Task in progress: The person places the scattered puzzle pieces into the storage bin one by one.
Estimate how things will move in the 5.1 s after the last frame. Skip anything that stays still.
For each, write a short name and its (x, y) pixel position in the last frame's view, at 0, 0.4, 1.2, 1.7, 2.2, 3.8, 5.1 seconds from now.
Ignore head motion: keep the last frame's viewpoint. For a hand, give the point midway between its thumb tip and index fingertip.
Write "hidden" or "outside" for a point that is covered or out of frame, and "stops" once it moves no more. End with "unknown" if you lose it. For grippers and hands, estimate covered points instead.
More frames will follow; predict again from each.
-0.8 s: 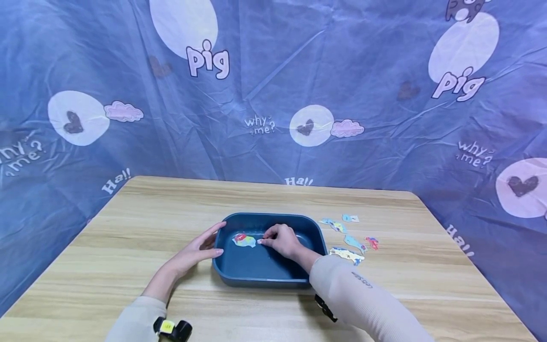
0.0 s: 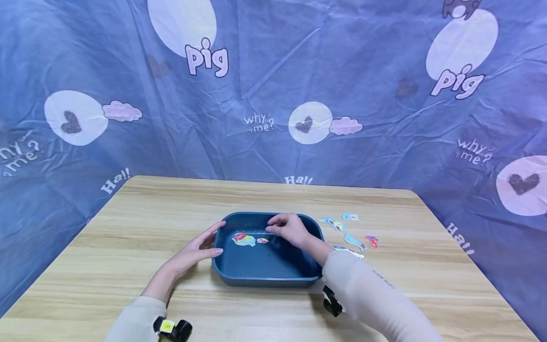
right hand: (272, 228) (283, 214) (326, 198) (347, 201) (360, 205) (362, 220) (363, 227)

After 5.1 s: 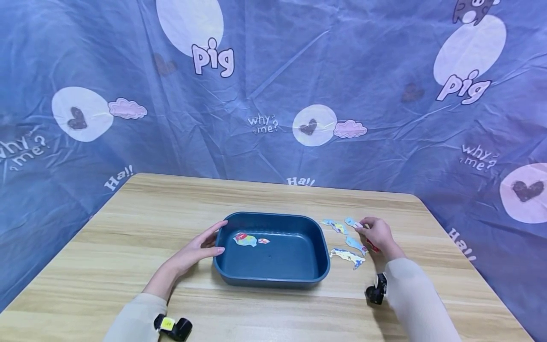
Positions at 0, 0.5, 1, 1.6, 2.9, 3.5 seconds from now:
small light blue and white puzzle piece: (354, 223) (353, 221) (351, 214) (336, 207) (299, 208) (283, 220)
right hand: (365, 230) (365, 226) (363, 220) (348, 213) (310, 216) (295, 225)

